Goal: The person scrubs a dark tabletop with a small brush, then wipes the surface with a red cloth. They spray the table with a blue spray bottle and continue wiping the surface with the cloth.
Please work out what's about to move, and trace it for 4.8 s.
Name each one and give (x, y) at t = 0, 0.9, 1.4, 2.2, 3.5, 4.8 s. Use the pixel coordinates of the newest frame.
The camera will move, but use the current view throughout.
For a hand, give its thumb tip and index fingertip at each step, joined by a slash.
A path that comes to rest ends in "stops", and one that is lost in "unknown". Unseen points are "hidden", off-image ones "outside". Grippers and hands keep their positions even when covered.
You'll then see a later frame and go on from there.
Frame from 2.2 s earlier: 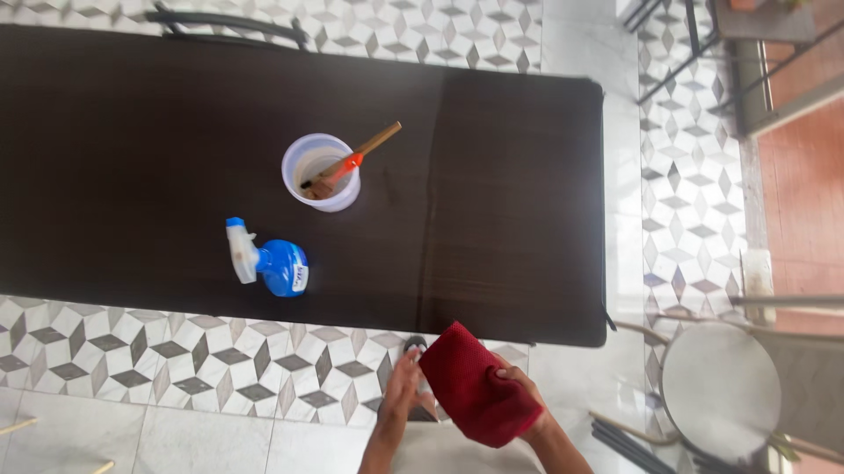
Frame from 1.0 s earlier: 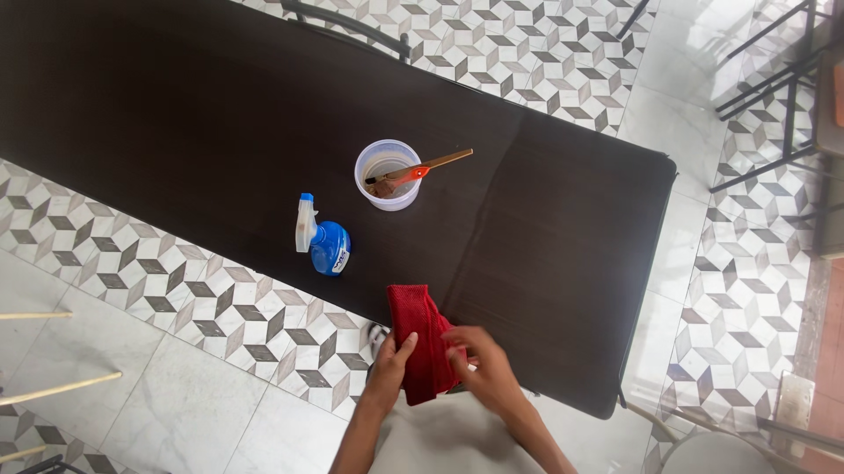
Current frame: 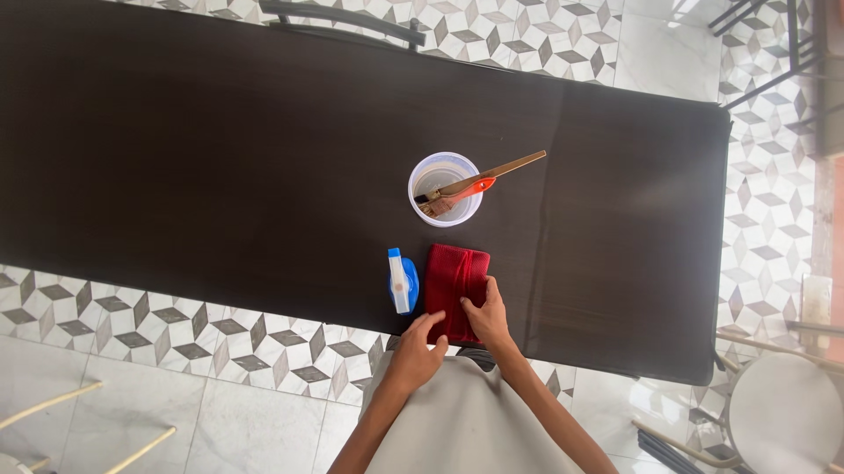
long wooden brush with black bristles: (481, 176) (481, 176) (439, 180) (419, 190) (550, 257) (545, 402)
translucent plastic tub: (446, 190) (417, 190) (410, 193) stops
blue spray bottle: (402, 282) (390, 272) (384, 268) stops
left hand: (442, 335)/(433, 310) (402, 295)/(378, 253) (400, 293)/(370, 249) (374, 311)/(347, 272) (412, 338)/(417, 317) (463, 352)/(470, 323)
right hand: (462, 296)/(475, 280) (440, 215)/(449, 196) (451, 180)/(459, 173) (428, 183)/(431, 187) (580, 270)/(573, 267) (536, 415)/(541, 401)

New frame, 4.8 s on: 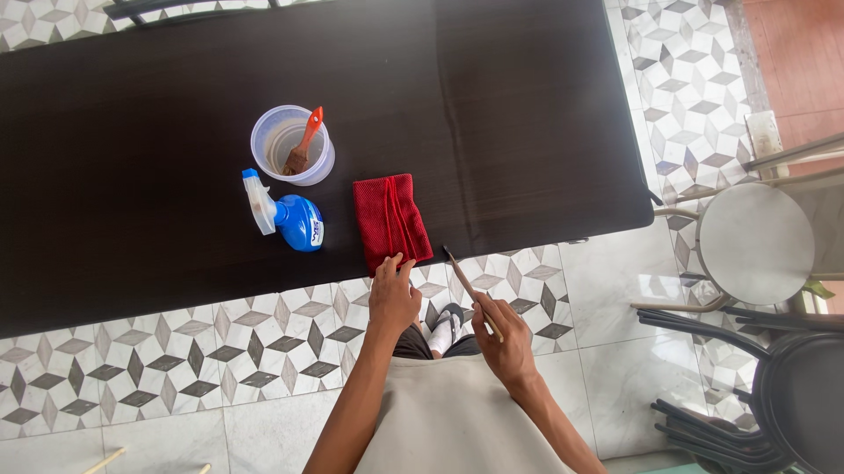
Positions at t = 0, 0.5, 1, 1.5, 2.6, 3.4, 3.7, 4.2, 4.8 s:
long wooden brush with black bristles: (471, 291) (458, 244) (446, 191) (439, 120) (425, 52) (447, 223) (461, 273) (480, 321) (414, 232)
left hand: (412, 289)/(410, 260) (410, 288)/(411, 266) (405, 257)/(405, 235) (404, 229)/(397, 200) (404, 231)/(396, 209) (407, 275)/(402, 244) (410, 293)/(406, 263) (424, 336)/(421, 305) (411, 334)/(404, 312)
right hand: (475, 309)/(475, 294) (460, 260)/(461, 243) (447, 201)/(448, 187) (442, 128)/(441, 114) (428, 59)/(427, 48) (448, 241)/(450, 223) (463, 296)/(464, 275) (484, 341)/(483, 320) (424, 243)/(417, 227)

